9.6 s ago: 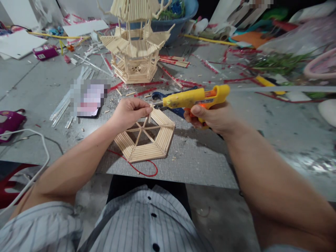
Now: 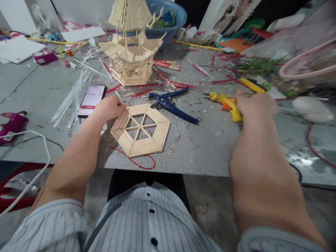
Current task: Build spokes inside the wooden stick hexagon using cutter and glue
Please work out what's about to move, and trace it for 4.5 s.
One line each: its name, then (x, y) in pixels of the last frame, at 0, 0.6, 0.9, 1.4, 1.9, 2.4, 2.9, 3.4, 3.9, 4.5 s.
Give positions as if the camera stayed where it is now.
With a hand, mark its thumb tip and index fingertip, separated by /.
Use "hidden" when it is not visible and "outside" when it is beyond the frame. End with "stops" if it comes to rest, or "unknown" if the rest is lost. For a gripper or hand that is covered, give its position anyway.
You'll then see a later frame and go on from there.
wooden stick hexagon: (141, 128) (142, 127) (145, 124) (145, 124) (147, 124) (146, 124) (149, 128) (152, 127) (153, 125) (151, 124)
blue cutter pliers: (171, 103) (170, 101) (169, 98) (173, 94) stops
left hand: (125, 106)/(120, 109) (127, 110)/(125, 109) (128, 108)/(126, 107) (132, 112)/(127, 107) (133, 113)/(131, 104) (133, 113)/(126, 107) (131, 107)/(133, 105) (132, 102)/(135, 100) (134, 99)/(136, 98) (129, 94)/(131, 96)
right hand: (238, 95)/(254, 100) (175, 112)/(175, 107) (175, 107)/(175, 104) (178, 104)/(178, 100) (164, 114)/(162, 113) (165, 116)/(164, 112) (165, 121)/(163, 115) (166, 117)/(165, 112) (168, 116)/(167, 111) (170, 109)/(169, 108)

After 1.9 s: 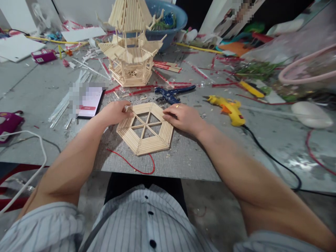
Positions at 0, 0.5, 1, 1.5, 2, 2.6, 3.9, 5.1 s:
red and clear chopstick wrapper: hidden hidden hidden hidden hidden hidden (211, 27) (168, 99)
wooden chopstick: hidden hidden hidden hidden hidden hidden (220, 17) (174, 96)
wooden chopstick: hidden hidden hidden hidden hidden hidden (220, 18) (174, 97)
left hand: (131, 114)/(130, 105) (131, 115)/(125, 108) (129, 109)/(131, 107) (131, 104)/(134, 101) (132, 101)/(135, 100) (128, 96)/(130, 98) (128, 101)/(133, 99) (143, 109)/(142, 112)
right hand: (163, 116)/(161, 115) (164, 118)/(164, 114) (163, 123)/(162, 117) (165, 120)/(165, 114) (166, 118)/(166, 113) (169, 112)/(168, 110) (182, 47)/(176, 51) (188, 88)/(183, 94)

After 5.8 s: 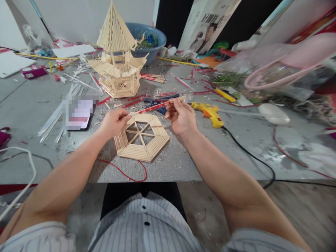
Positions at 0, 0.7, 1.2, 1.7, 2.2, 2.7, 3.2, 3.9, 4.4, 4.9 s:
red and clear chopstick wrapper: (153, 108) (152, 112) (151, 112) (150, 106) (120, 99) (126, 99) hidden hidden hidden hidden
wooden chopstick: (158, 106) (164, 108) (167, 107) (166, 102) (179, 92) (170, 95) (158, 101) (152, 107) (143, 95) (143, 96)
wooden chopstick: (158, 107) (164, 109) (167, 108) (166, 103) (179, 94) (170, 92) (160, 98) (154, 103) (154, 103) (154, 100)
left hand: (129, 117)/(129, 119) (134, 120)/(131, 126) (134, 119)/(132, 124) (124, 113)/(122, 117) (102, 100)/(103, 102) (110, 106)/(113, 103) (123, 112)/(117, 98) (127, 110)/(129, 111) (124, 111)/(123, 116) (124, 111)/(122, 118)
right hand: (175, 97)/(170, 103) (160, 108)/(159, 114) (165, 102)/(161, 109) (189, 88)/(180, 99) (217, 86)/(202, 96) (188, 90)/(185, 93) (165, 108)/(161, 102) (178, 96)/(170, 102) (158, 112)/(158, 113) (155, 118)/(152, 119)

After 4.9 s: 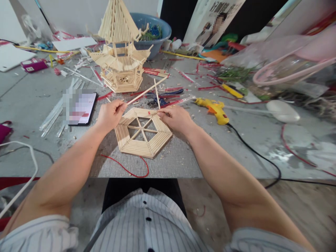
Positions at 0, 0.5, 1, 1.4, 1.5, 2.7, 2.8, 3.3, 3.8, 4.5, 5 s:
wooden chopstick: (146, 90) (143, 87) (154, 103) (159, 109) (161, 112) (121, 80) (121, 80) (125, 79) (129, 80) (152, 89) (149, 100)
left hand: (126, 106)/(123, 113) (127, 104)/(127, 110) (131, 110)/(129, 115) (138, 127)/(135, 130) (140, 131)/(138, 133) (119, 102)/(119, 107) (119, 102)/(119, 107) (123, 103)/(122, 108) (124, 103)/(123, 110) (132, 112)/(131, 114) (132, 114)/(132, 116)
right hand: (158, 114)/(155, 115) (159, 112)/(155, 104) (175, 94)/(173, 95) (178, 94)/(174, 96) (180, 93)/(175, 97) (149, 128)/(146, 122) (148, 131)/(145, 124) (146, 128)/(149, 125) (142, 130)/(149, 129) (151, 120)/(149, 123) (155, 118)/(153, 119)

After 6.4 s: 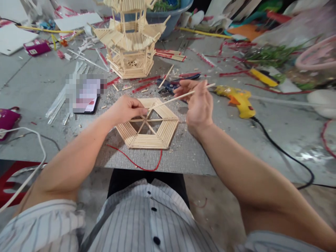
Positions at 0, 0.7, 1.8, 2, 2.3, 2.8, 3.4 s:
wooden chopstick: (178, 97) (168, 109) (177, 110) (176, 111) (175, 112) (175, 111) (167, 114)
left hand: (145, 110)/(142, 115) (153, 117)/(148, 121) (148, 115)/(143, 121) (149, 116)/(142, 122) (149, 119)/(142, 124) (149, 121)/(143, 124) (130, 99)/(131, 103)
right hand: (202, 82)/(178, 85) (168, 104)/(163, 101) (158, 114)/(157, 115) (157, 115)/(156, 115) (157, 116)/(156, 117) (157, 117)/(155, 118) (159, 116)/(157, 117)

